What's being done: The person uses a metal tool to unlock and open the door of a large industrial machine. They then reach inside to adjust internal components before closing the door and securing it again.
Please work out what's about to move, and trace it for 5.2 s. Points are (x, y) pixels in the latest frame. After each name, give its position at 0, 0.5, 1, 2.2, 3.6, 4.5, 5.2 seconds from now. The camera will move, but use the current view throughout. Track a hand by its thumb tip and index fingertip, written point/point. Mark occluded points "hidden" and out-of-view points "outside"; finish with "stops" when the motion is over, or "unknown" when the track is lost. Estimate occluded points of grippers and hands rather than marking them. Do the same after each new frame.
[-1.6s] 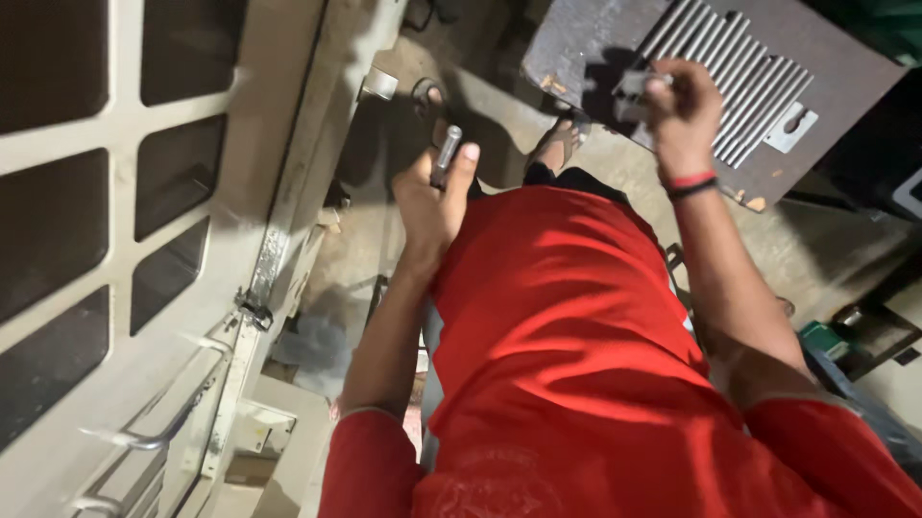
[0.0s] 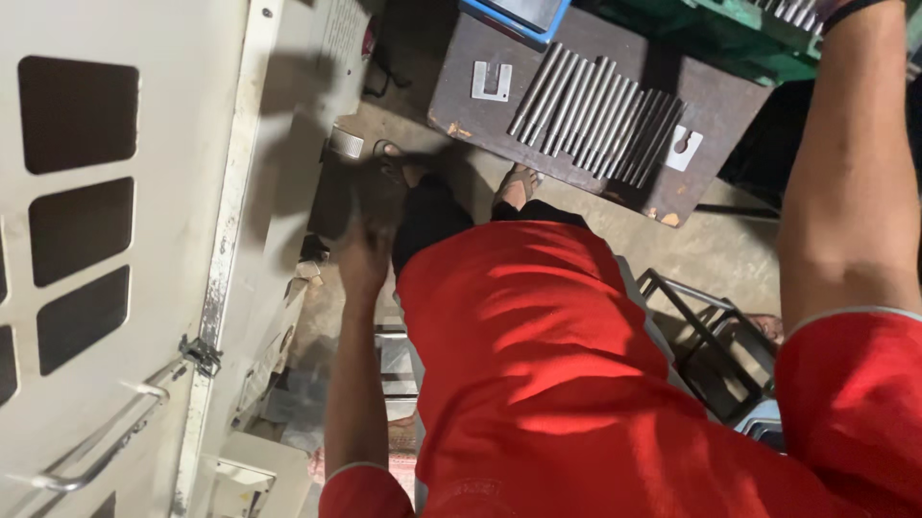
short machined steel rod: hidden (366, 303) (349, 257) (402, 322) (337, 270) (364, 297) (408, 348)
left hand: (389, 229)/(370, 212) (379, 285)/(365, 284) (361, 245)/(352, 242) (410, 307)/(403, 303) (347, 258)/(343, 255) (371, 284)/(365, 282) (408, 336)/(404, 333)

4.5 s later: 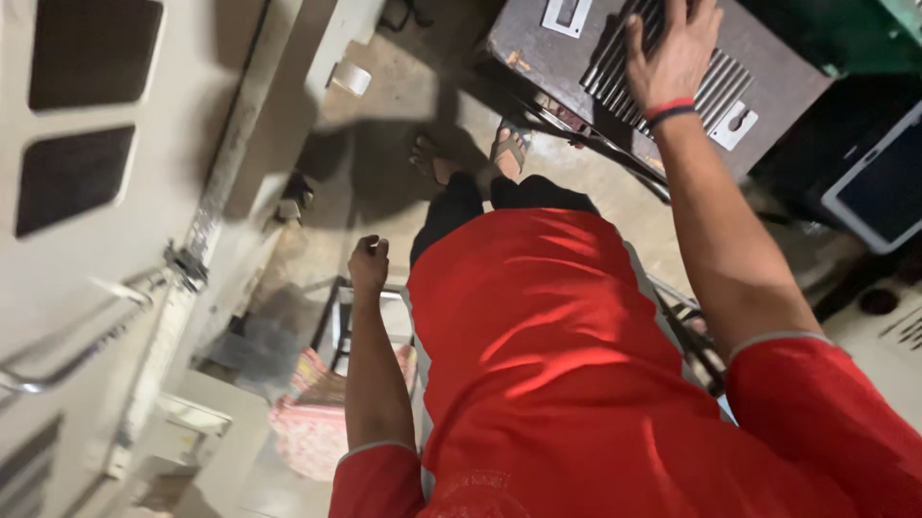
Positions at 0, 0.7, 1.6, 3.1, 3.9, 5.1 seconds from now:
short machined steel rod: (375, 248) (410, 310) hidden hidden hidden hidden
dark steel rod: hidden (630, 5) hidden (141, 243) (141, 245) (138, 275)
left hand: (385, 235)/(377, 232) (413, 297)/(408, 294) (351, 314)/(348, 310) (201, 332)/(195, 324) outside outside
right hand: (637, 25)/outside (608, 19)/outside outside (92, 240)/(126, 246) (79, 230)/(136, 240) (75, 279)/(129, 271)

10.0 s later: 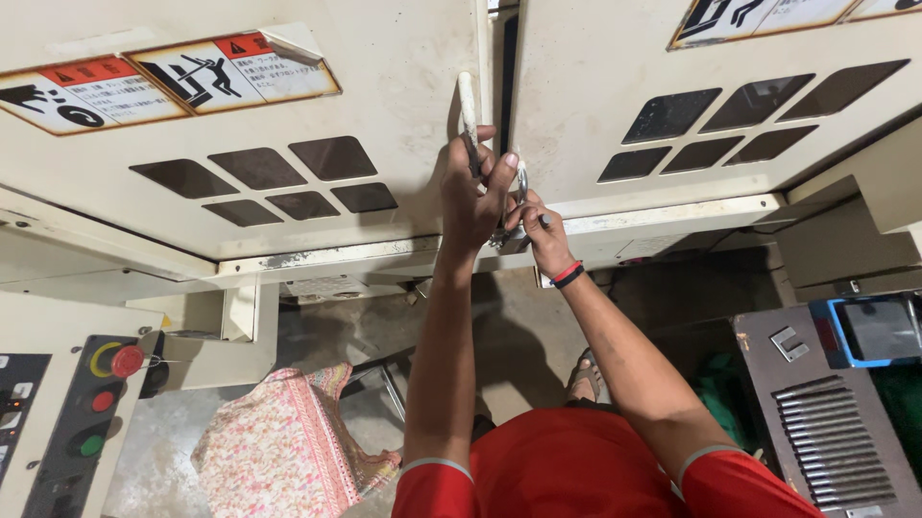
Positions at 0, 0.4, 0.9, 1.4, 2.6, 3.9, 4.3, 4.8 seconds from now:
left hand: (507, 156)/(488, 132) (507, 155)/(488, 133) (505, 152)/(482, 134) (511, 152)/(493, 131) (510, 164)/(490, 139) (498, 174)/(476, 141) stops
right hand: (531, 212)/(509, 230) (538, 203)/(515, 229) (547, 187)/(528, 220) (549, 185)/(531, 216) (546, 181)/(529, 215) (538, 189)/(523, 223) stops

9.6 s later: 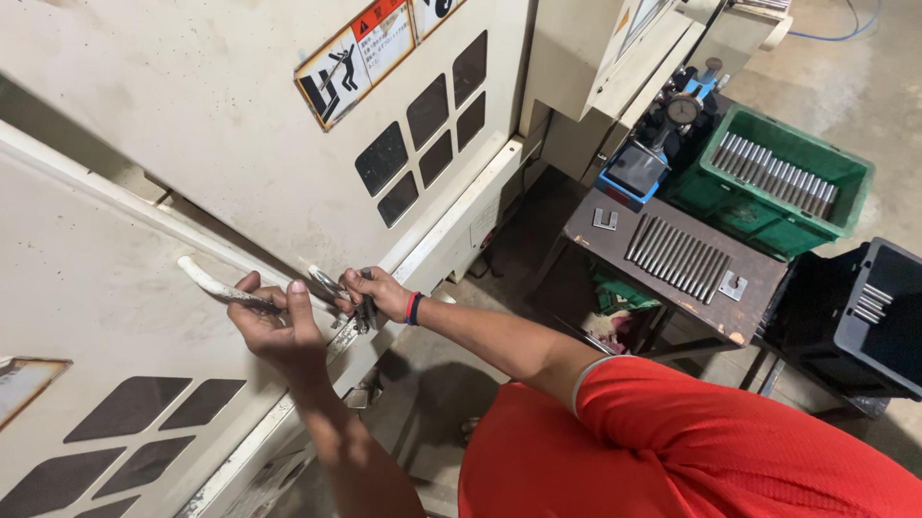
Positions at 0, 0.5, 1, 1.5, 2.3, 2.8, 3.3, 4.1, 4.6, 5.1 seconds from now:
left hand: (295, 288)/(255, 279) (295, 289)/(254, 279) (294, 288)/(253, 279) (292, 290)/(252, 280) (293, 290)/(252, 281) (295, 289)/(253, 280) (298, 290)/(254, 280) (294, 290)/(250, 279) (294, 293)/(251, 287) (302, 304)/(257, 304)
right hand: (342, 265)/(357, 296) (342, 266)/(357, 297) (343, 266)/(357, 298) (343, 268)/(358, 298) (344, 269)/(358, 299) (346, 267)/(358, 298) (348, 268)/(358, 300) (344, 267)/(355, 300) (348, 274)/(355, 306) (353, 297)/(356, 307)

